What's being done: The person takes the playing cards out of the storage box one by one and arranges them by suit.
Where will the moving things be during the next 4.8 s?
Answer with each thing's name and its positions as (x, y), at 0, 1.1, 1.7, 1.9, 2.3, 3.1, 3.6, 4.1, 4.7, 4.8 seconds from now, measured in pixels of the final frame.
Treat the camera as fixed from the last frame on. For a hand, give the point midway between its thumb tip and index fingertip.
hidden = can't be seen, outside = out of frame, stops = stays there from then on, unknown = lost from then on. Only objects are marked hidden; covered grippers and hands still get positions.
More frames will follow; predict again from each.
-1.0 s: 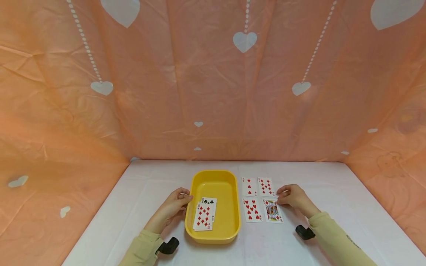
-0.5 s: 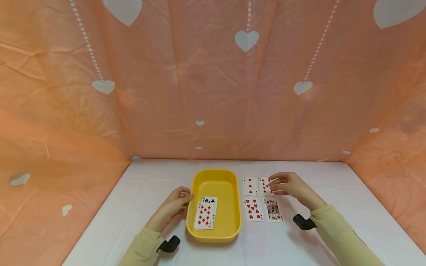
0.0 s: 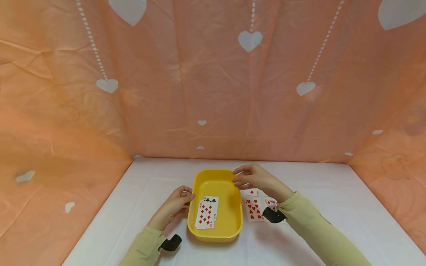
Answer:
ten of diamonds card: (206, 215) (206, 215) (203, 217) (203, 217) (202, 218) (209, 205) (246, 197) (277, 214) (285, 238) (285, 237)
right hand: (232, 177) (214, 193) (208, 196) (207, 199) (204, 205) (208, 193) (244, 185) (275, 203) (284, 223) (284, 224)

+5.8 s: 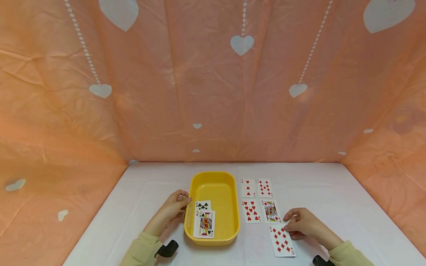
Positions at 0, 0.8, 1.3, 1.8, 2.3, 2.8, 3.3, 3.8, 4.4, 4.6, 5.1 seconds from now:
jack of spades card: (206, 224) (206, 224) (206, 224) (206, 224) (206, 224) (206, 224) (209, 227) (211, 226) (206, 208) (206, 207) (212, 193)
right hand: (282, 227) (282, 227) (280, 210) (234, 186) (200, 183) (199, 196) (202, 209) (207, 216) (206, 201) (205, 197) (211, 186)

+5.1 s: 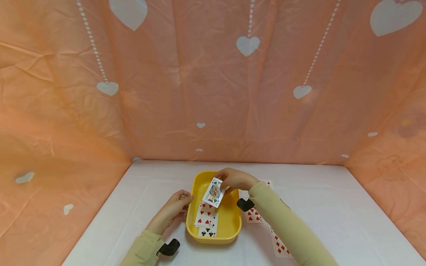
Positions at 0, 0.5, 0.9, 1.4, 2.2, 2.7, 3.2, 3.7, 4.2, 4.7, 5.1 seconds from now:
jack of spades card: (214, 192) (243, 179) (269, 179) (287, 183) (286, 187) stops
right hand: (214, 185) (241, 171) (266, 170) (286, 178) (288, 184) (289, 184) (289, 178) (252, 164) (212, 177) (202, 194) (199, 203)

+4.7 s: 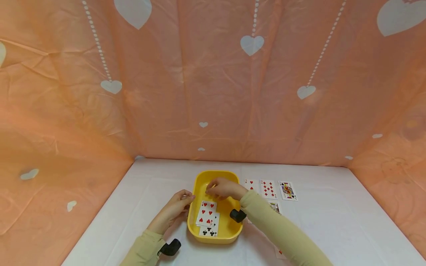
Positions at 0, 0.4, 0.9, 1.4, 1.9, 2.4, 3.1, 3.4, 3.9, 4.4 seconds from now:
six of hearts card: (206, 214) (206, 221) (208, 224) (206, 213) (207, 203) (213, 192) (244, 199) (253, 203) (262, 219) (265, 237)
right hand: (204, 193) (201, 203) (204, 210) (207, 204) (208, 195) (215, 183) (248, 192) (262, 201) (270, 225) (273, 244)

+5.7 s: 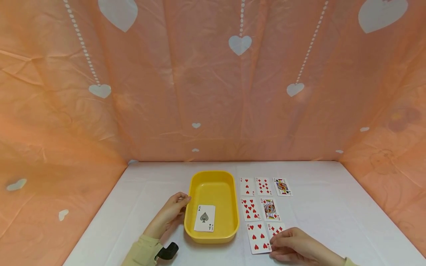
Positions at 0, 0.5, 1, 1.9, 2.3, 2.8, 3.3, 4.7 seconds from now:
ace of spades card: (204, 218) (204, 218) (204, 218) (203, 213) (203, 209) (200, 202) (200, 207) (209, 183)
yellow plastic storage box: (212, 206) (212, 206) (212, 206) (212, 202) (212, 198) (212, 195) stops
left hand: (187, 199) (188, 199) (187, 199) (188, 195) (189, 190) stops
right hand: (268, 245) (271, 240) (243, 203) (212, 196) (208, 190) (205, 188) (201, 195) (214, 176)

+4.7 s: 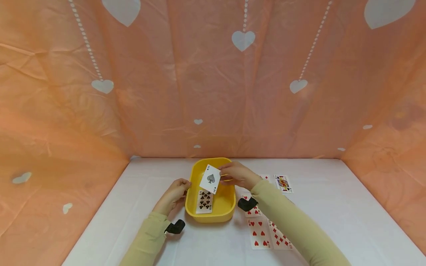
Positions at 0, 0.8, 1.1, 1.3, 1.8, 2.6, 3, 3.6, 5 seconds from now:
ace of spades card: (210, 179) (269, 182) (287, 189) (292, 197) (293, 205) stops
right hand: (215, 172) (270, 174) (287, 181) (292, 189) (293, 198) (294, 198) (296, 196) (263, 175) (210, 188)

